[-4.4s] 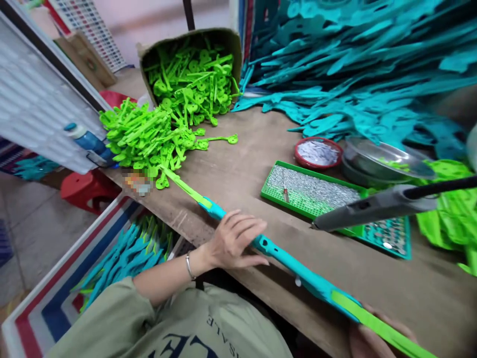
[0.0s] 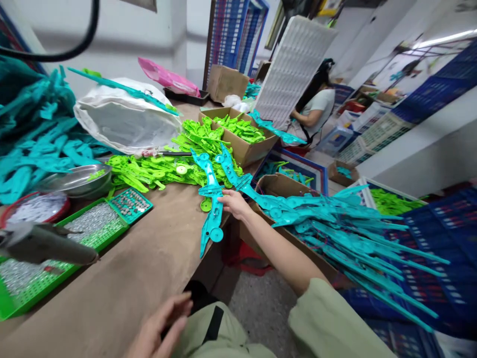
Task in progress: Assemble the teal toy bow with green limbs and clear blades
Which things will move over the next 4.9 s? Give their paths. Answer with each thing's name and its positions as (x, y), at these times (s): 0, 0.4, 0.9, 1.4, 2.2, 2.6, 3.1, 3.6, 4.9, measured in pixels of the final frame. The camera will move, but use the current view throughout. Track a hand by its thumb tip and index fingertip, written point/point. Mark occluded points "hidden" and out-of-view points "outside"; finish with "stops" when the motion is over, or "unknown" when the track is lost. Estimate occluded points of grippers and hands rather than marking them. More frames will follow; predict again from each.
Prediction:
teal bow half shell: (212, 191) (221, 184) (220, 176) (230, 171) (221, 177) (217, 171) (210, 177) (210, 170) (209, 172)
teal bow half shell with wiring: (241, 182) (241, 182) (242, 183) (255, 147) (320, 106) (330, 106) (385, 52) (444, 74) (121, 282)
red and blue wires with switch: hidden hidden hidden hidden hidden hidden (331, 69) (341, 203) (155, 256)
left hand: (182, 319)/(195, 300) (228, 223)/(207, 196) (234, 206)/(227, 203) (246, 209)/(236, 195) (243, 211)/(233, 201) (237, 202)/(227, 193) (218, 205)/(215, 196) (218, 195)/(211, 181) (136, 280)/(141, 273)
right hand: (213, 199)/(219, 193) (219, 196)/(226, 191) (254, 199)/(251, 188) (265, 166)/(264, 155) (303, 140)/(299, 137) (301, 139)/(299, 143) (335, 99)/(330, 114) (456, 123)/(366, 134) (161, 321)/(157, 275)

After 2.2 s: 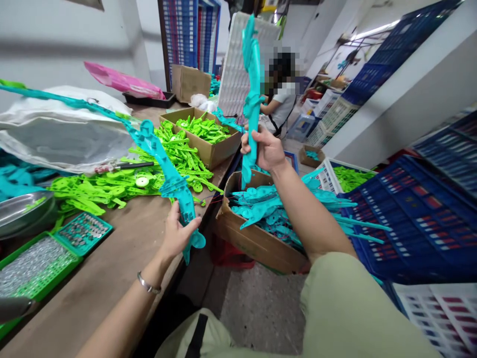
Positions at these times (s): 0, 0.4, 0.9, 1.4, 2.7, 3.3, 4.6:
teal bow half shell with wiring: (253, 102) (257, 102) (278, 46) (291, 68) (17, 356) outside outside
red and blue wires with switch: hidden hidden (248, 66) (271, 200) (93, 294) outside outside
left hand: (201, 217)/(192, 208) (194, 208)/(185, 200) (183, 212)/(180, 204) (186, 201)/(177, 188) (58, 335)/(80, 317) outside outside
right hand: (244, 137)/(245, 134) (237, 138)/(242, 141) (248, 96)/(252, 111) (309, 119)/(257, 134) outside/(101, 314) outside/(95, 328) (109, 228)/(107, 230)

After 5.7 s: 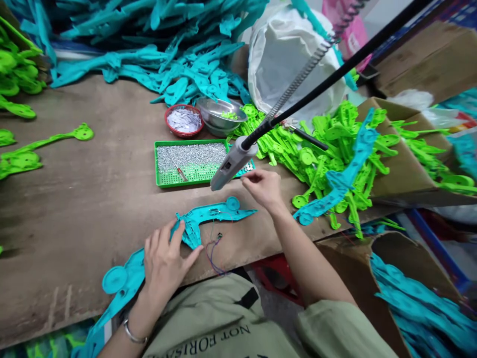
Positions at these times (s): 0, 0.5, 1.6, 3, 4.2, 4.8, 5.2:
red and blue wires with switch: (213, 251) (213, 251) (213, 251) (213, 251) (217, 252) (232, 255) (235, 251)
left hand: (197, 241)/(183, 222) (200, 241)/(187, 224) (200, 243)/(185, 223) (191, 235)/(175, 212) (225, 255)/(212, 255) (230, 251)/(229, 245) (237, 260)/(235, 242)
right hand: (241, 180)/(237, 179) (219, 210)/(212, 211) (248, 177)/(244, 174) (237, 229)/(234, 228) (236, 259)/(237, 258) (238, 265)/(238, 266) (249, 259)/(248, 266)

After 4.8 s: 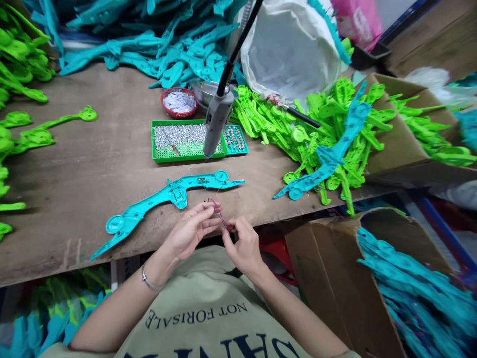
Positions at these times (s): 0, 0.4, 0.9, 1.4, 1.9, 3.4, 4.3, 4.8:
red and blue wires with switch: (221, 217) (223, 212) (228, 216) (226, 216) (223, 205) (212, 212) (206, 209) (212, 215)
left hand: (216, 208)/(217, 206) (223, 216)/(224, 204) (218, 213)/(212, 208) (230, 220)/(232, 220) (225, 217)/(229, 220) (226, 222)/(220, 206) (206, 208)/(208, 207) (221, 252)/(226, 231)
right hand: (226, 226)/(226, 227) (233, 214)/(233, 223) (248, 185)/(249, 192) (242, 184)/(242, 177) (225, 190)/(231, 165) (220, 216)/(223, 206) (217, 221)/(220, 197) (228, 235)/(228, 226)

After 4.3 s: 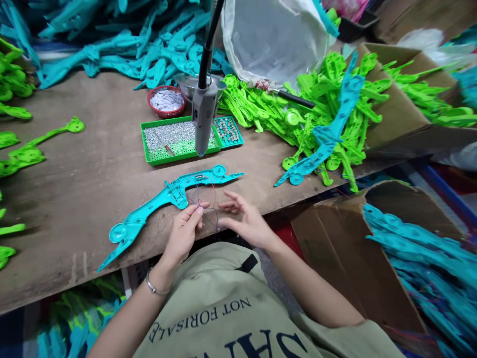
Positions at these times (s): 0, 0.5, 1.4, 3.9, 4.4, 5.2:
red and blue wires with switch: (207, 206) (214, 211) (216, 212) (202, 206) (198, 212) (205, 205)
left hand: (206, 204)/(209, 203) (227, 247)/(229, 225) (191, 231)/(192, 226) unknown
right hand: (220, 216)/(219, 191) (232, 229)/(231, 220) (243, 222)/(249, 221) (252, 196)/(250, 198) (217, 218)/(204, 187) (211, 208)/(205, 189)

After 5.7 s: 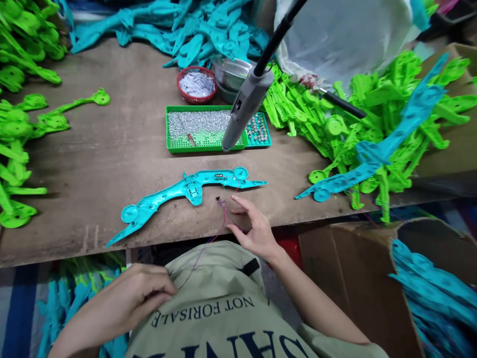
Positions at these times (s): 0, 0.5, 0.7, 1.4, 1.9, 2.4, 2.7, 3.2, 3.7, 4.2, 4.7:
red and blue wires with switch: (223, 212) (223, 213) (221, 214) (233, 207) (200, 207) (195, 209) (199, 190) (215, 199) (216, 199) (221, 201) (227, 204)
left hand: (171, 292)/(175, 303) (210, 238)/(212, 230) (226, 219)/(222, 224) (168, 255)/(172, 258) (193, 208)/(198, 204) (186, 204)/(193, 200) (186, 197)/(181, 181) (176, 195)/(179, 186) (176, 193)/(179, 183) stops
right hand: (230, 223)/(232, 197) (223, 225)/(224, 218) (222, 224)/(221, 222) (250, 211)/(242, 207) (206, 211)/(196, 202) (187, 216)/(185, 207) (208, 188)/(204, 191) (216, 181)/(213, 183) (215, 179)/(218, 183) (216, 185)/(217, 189) (213, 179)/(214, 184)

